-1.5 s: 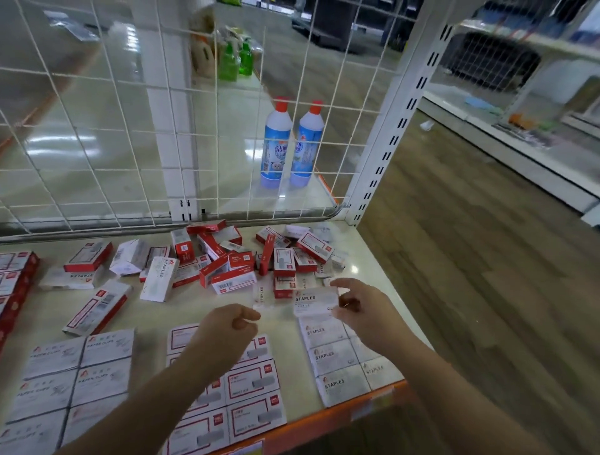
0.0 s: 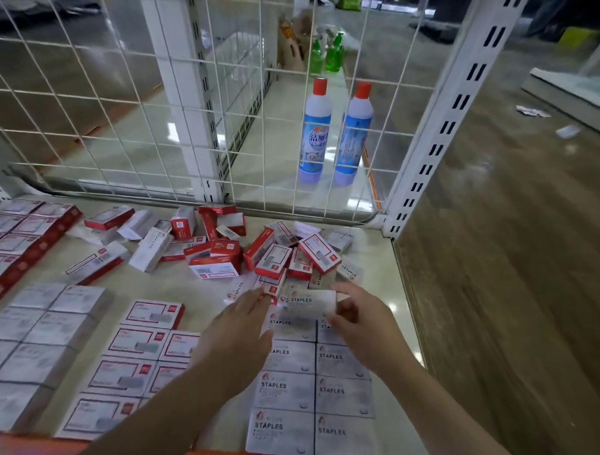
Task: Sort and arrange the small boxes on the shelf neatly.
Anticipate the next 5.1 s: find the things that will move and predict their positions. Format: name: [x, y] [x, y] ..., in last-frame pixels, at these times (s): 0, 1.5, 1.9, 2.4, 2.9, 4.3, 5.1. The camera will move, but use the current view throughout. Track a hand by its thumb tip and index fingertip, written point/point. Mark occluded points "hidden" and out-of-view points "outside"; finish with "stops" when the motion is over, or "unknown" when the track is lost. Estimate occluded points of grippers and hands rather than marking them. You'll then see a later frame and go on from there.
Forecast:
white staples box: [311, 302] [325, 303] [325, 301] [329, 297] [339, 293] [338, 296] [296, 300]
white staples box: hidden [291, 294] [291, 294] [291, 294] [296, 293] [325, 270] [325, 270]
red and white staples box: [274, 261] [274, 261] [274, 261] [274, 261] [278, 243] stops
small red and white clip box: [269, 284] [269, 284] [269, 284] [269, 284] [276, 264] stops
left hand: [275, 316]/[272, 276] [284, 334]/[283, 301] [280, 326]/[279, 288] [289, 318]/[275, 277] [299, 297]/[285, 260] [299, 315]/[301, 286] [284, 309]/[284, 285]
right hand: [327, 314]/[318, 292] [340, 312]/[336, 283] [341, 313]/[337, 285] [343, 312]/[343, 281] [350, 309]/[350, 283] [351, 311]/[349, 285] [313, 302]/[311, 275]

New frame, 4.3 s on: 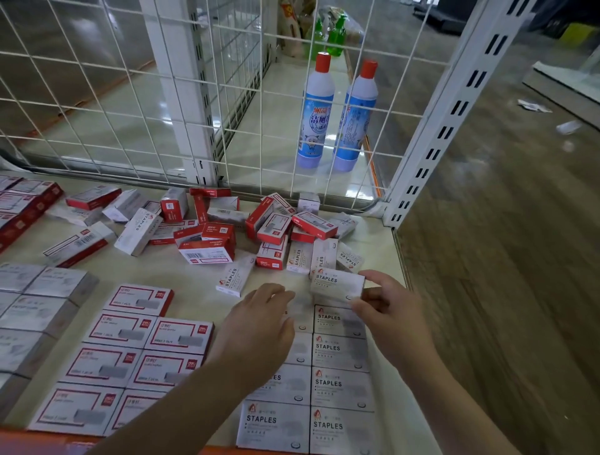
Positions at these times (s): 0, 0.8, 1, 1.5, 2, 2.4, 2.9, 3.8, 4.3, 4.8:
white staples box: [337, 285] [293, 289] [293, 289] [298, 291] [305, 292] [305, 292] [305, 292] [305, 292] hidden hidden
white staples box: [324, 255] [324, 255] [324, 255] [324, 255] [324, 255] [324, 255] [324, 255] [327, 254] [346, 261] [336, 278]
left hand: [295, 304]/[298, 273] [279, 297]/[280, 273] [281, 298]/[279, 277] [293, 294]/[293, 258] [304, 294]/[301, 260] [308, 289]/[306, 258] [303, 277]/[303, 267] [306, 287]/[302, 273] [309, 281]/[303, 262] [310, 288]/[312, 272]
right hand: [350, 301]/[349, 273] [310, 291]/[309, 263] [320, 289]/[310, 268] [337, 293]/[329, 276] [334, 299]/[332, 275] [338, 291]/[335, 270] [335, 247]/[337, 231] [339, 242]/[336, 225] [364, 256]/[362, 229] [349, 289]/[351, 254]

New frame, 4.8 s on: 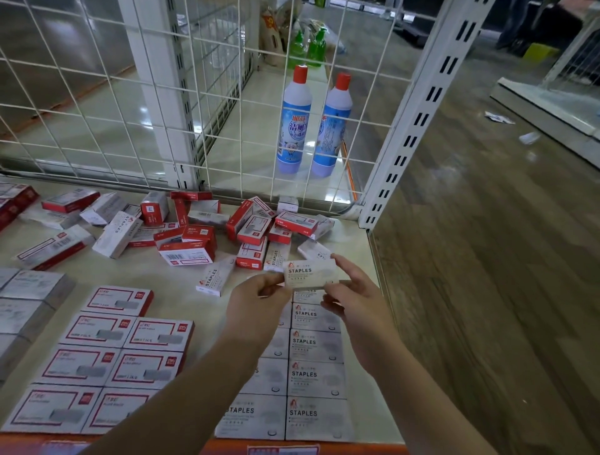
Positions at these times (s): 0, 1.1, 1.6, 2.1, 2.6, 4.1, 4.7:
white staples box: [310, 274] [313, 281] [322, 276] [318, 272] [318, 267] [308, 268] [301, 267]
left hand: [287, 285]/[289, 270] [286, 282]/[293, 267] [289, 279]/[295, 257] [295, 279]/[301, 260] [295, 281]/[302, 263] [302, 291]/[310, 281] [269, 288]/[280, 275]
right hand: [324, 285]/[326, 253] [332, 298]/[325, 265] [338, 288]/[328, 276] [329, 277]/[333, 262] [333, 274]/[332, 260] [315, 267]/[308, 253] [303, 262]/[297, 249]

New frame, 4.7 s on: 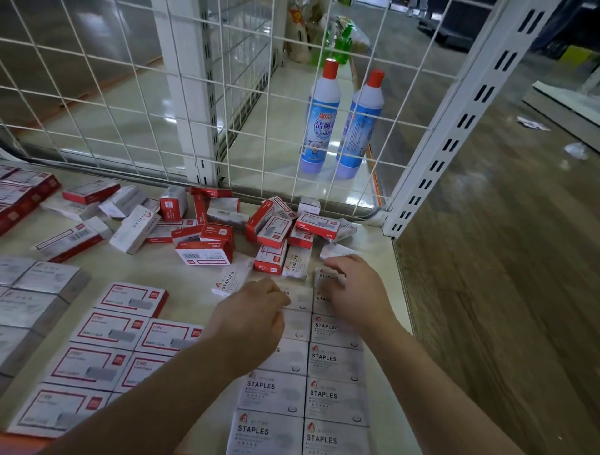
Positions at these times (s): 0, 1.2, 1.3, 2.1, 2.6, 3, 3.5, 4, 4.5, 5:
red and white staples box: [275, 231] [275, 235] [277, 237] [283, 254] [296, 274] [301, 310] [292, 317] [290, 319] [248, 313] [190, 309]
left hand: [289, 297]/[301, 283] [240, 285]/[246, 274] [241, 286]/[246, 273] [233, 288]/[240, 270] [241, 274]/[246, 258] [265, 299]/[275, 285] [260, 314]/[266, 301] [255, 312]/[266, 304] [181, 297]/[196, 276] [152, 309]/[159, 272]
right hand: [325, 270]/[319, 255] [279, 245]/[282, 241] [281, 249]/[283, 245] [273, 263]/[284, 251] [303, 287]/[307, 253] [311, 328]/[306, 283] [305, 332]/[306, 288] [310, 333]/[304, 291] [268, 322]/[270, 279] [214, 310]/[218, 271]

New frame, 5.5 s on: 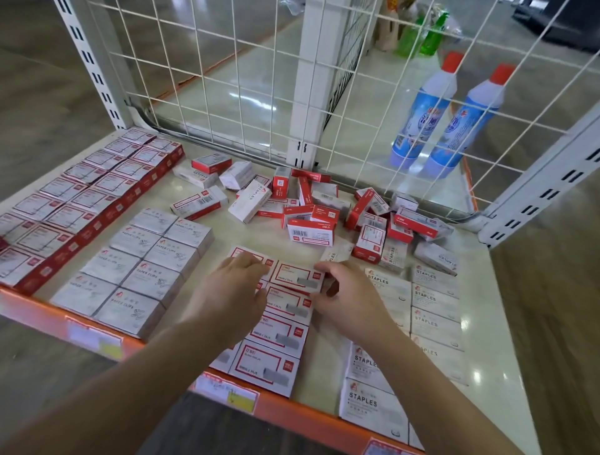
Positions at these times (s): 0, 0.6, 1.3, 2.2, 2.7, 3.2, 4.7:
small red and white clip box: [369, 243] [369, 243] [369, 243] [369, 243] [369, 243] [369, 243] [404, 252]
left hand: [272, 273]/[278, 247] [275, 277]/[290, 251] [267, 272]/[274, 251] [274, 273]/[290, 245] [283, 270]/[296, 250] [356, 282]/[360, 264] [404, 255]/[400, 218]
right hand: [310, 284]/[311, 251] [316, 284]/[311, 253] [317, 285]/[309, 257] [316, 284]/[306, 260] [339, 283]/[328, 265] [414, 292]/[406, 272] [458, 282]/[450, 264]

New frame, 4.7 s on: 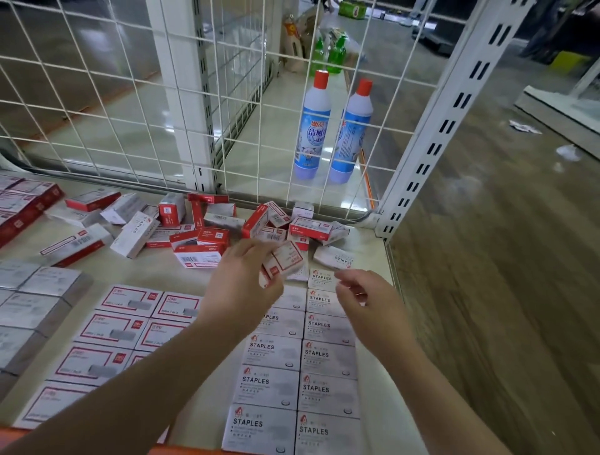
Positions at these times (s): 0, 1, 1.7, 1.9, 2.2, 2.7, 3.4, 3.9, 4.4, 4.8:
small red and white clip box: [282, 261] [295, 319] [288, 290] [290, 290] [292, 291] [296, 298] [302, 278] [213, 259] [22, 265] outside
left hand: [282, 264]/[276, 229] [278, 302]/[281, 277] [268, 275]/[269, 283] [267, 287]/[275, 290] [274, 298]/[280, 293] [279, 310]/[283, 299] [275, 288]/[278, 266] [113, 271]/[131, 261] outside outside
right hand: [338, 280]/[331, 264] [305, 306]/[297, 286] [291, 318]/[298, 281] [299, 314]/[300, 281] [308, 310]/[305, 270] [310, 314]/[305, 271] [307, 299]/[311, 262] [213, 276]/[225, 243] [35, 285]/[32, 254] outside

